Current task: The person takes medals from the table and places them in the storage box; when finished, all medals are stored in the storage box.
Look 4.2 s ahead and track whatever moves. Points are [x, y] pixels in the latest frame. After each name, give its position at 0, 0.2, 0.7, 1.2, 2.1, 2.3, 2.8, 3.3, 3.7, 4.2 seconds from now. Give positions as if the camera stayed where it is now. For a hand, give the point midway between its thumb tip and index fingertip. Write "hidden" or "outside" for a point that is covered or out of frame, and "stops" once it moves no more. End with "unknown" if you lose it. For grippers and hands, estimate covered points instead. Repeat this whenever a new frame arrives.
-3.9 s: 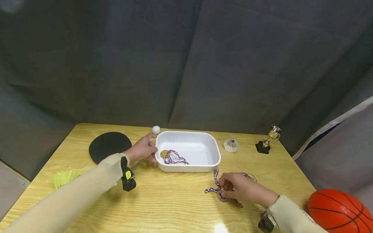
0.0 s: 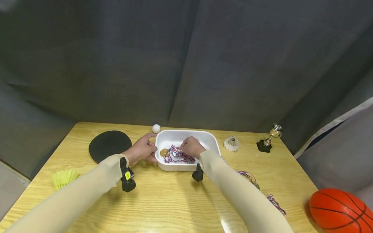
gold medal with striped ribbon: [253, 181] [253, 181] [253, 181] [253, 181] [255, 185] [255, 184] [254, 184] [254, 183] [252, 173] [252, 157]
right hand: [186, 150] [186, 150] [193, 145] [226, 161] [258, 182] [256, 182] [257, 182] [254, 183] [254, 172] [256, 155]

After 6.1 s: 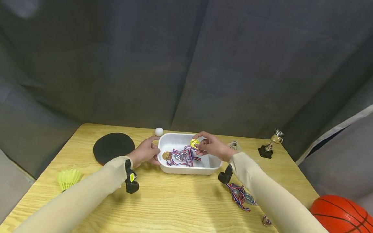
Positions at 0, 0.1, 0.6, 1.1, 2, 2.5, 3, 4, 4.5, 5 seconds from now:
gold medal with striped ribbon: [195, 143] [193, 145] [190, 152] stops
right hand: [201, 142] [199, 145] [195, 152] [195, 153] [193, 151] [207, 148] [235, 170] [250, 195] [254, 190] unknown

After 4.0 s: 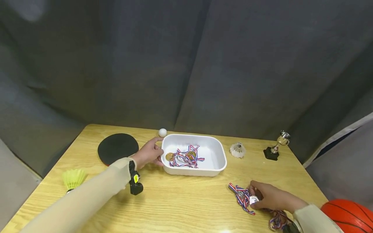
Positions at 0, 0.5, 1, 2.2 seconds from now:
silver medal with striped ribbon: [254, 200] [259, 196] hidden [268, 137]

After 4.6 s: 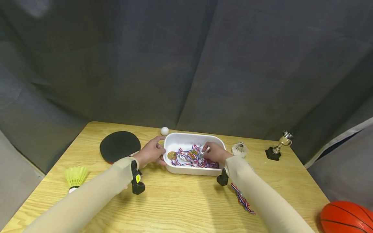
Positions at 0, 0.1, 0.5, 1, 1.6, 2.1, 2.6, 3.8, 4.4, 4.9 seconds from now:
silver medal with striped ribbon: [241, 197] [241, 197] [241, 197] [241, 197] [241, 197] [243, 196] [244, 195] [249, 182] [255, 145] [231, 134]

